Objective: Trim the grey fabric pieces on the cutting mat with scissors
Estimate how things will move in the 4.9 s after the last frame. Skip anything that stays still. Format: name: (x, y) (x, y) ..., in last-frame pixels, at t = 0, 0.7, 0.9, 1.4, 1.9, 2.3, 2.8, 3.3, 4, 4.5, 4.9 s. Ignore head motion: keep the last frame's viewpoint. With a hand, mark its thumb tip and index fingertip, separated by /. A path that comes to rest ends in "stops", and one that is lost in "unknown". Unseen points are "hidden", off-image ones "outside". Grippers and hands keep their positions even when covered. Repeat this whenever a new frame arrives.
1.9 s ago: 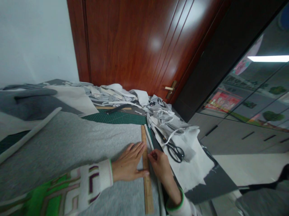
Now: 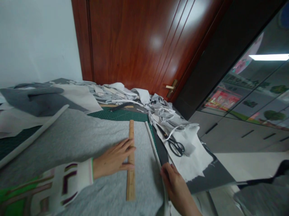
wooden ruler: (131, 160) (105, 160) (105, 160) (107, 146) stops
black tailor's scissors: (172, 143) (172, 143) (172, 143) (172, 143) (172, 143) (172, 143) (170, 141) (173, 143) (195, 174) (209, 187) (199, 188)
left hand: (134, 168)/(136, 151) (108, 161)/(114, 148) (114, 156)/(121, 143) (135, 148)/(136, 135) (134, 147)/(136, 134) (135, 145)/(137, 134) (139, 149)/(142, 136) (152, 150)/(151, 132) (157, 151)/(155, 133) (155, 156)/(155, 136) (132, 152)/(135, 134)
right hand: (162, 171)/(161, 176) (161, 149)/(162, 153) (154, 130)/(155, 132) (130, 118)/(132, 120) (133, 115)/(135, 118) (165, 132)/(166, 136) (176, 151)/(177, 148) (176, 149)/(179, 152) (194, 187)/(196, 191) (195, 205)/(191, 207) (184, 198)/(183, 203)

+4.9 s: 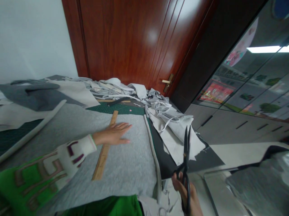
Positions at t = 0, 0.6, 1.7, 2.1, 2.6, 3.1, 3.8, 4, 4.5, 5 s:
wooden ruler: (106, 146) (106, 146) (106, 146) (106, 146) (100, 137) (99, 140) (86, 142) (91, 139) (120, 138) (140, 136)
black tailor's scissors: (186, 165) (176, 158) (137, 138) (136, 139) (130, 128) (135, 113) (141, 112) (143, 112) (148, 111) (148, 111)
grey fabric piece with rolled edges: (88, 162) (88, 162) (85, 154) (85, 155) (96, 154) stops
left hand: (129, 142)/(131, 126) (119, 115)/(112, 112) (109, 111)/(103, 111) (109, 111)/(103, 111) (109, 129)/(107, 121) (105, 129)/(107, 126) (96, 133)/(96, 126) (103, 129)/(101, 129) unknown
right hand: (174, 175)/(174, 181) (171, 166)/(174, 171) (152, 153)/(153, 154) (154, 152)/(156, 155) (145, 138)/(150, 139) (143, 123)/(147, 123) (145, 124)/(148, 126) stops

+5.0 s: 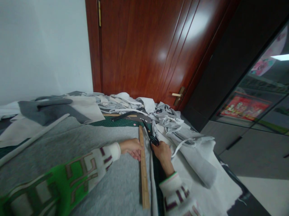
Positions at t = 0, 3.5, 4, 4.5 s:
wooden ruler: (143, 163) (90, 164) stops
black tailor's scissors: (152, 136) (200, 195) (211, 207) outside
grey fabric piece with rolled edges: (93, 150) (71, 185) (73, 185) (74, 183)
left hand: (148, 149)/(141, 155) outside outside outside
right hand: (153, 144)/(157, 146) (176, 203)/outside outside outside

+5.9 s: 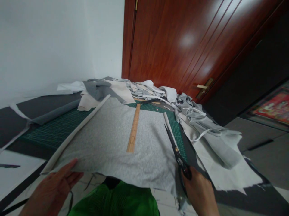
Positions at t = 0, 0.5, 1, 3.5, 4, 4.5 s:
black tailor's scissors: (178, 156) (189, 149) (191, 148) (181, 101) (179, 81) (171, 104)
grey fabric piece with rolled edges: (120, 141) (126, 144) (132, 145) (146, 138) (129, 127) (126, 129)
right hand: (182, 170)/(184, 177) (191, 161)/(192, 168) (191, 157)/(191, 162) (188, 106)/(191, 106) (184, 86)/(189, 85) (168, 110)/(169, 117)

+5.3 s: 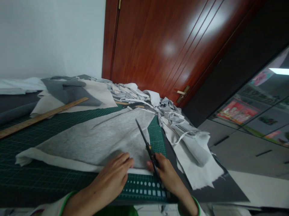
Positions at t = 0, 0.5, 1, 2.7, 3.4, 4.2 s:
black tailor's scissors: (150, 151) (152, 146) (146, 145) (187, 192) (186, 206) outside
grey fabric piece with rolled edges: (104, 141) (104, 147) (106, 149) (114, 150) (118, 152) hidden
left hand: (121, 172)/(132, 170) (140, 193)/(150, 188) (135, 204)/(150, 215) (144, 201)/outside outside unknown
right hand: (149, 162)/(152, 166) (155, 157)/(156, 159) (153, 155)/(154, 156) (163, 202)/(161, 211) (168, 206)/(166, 214) outside

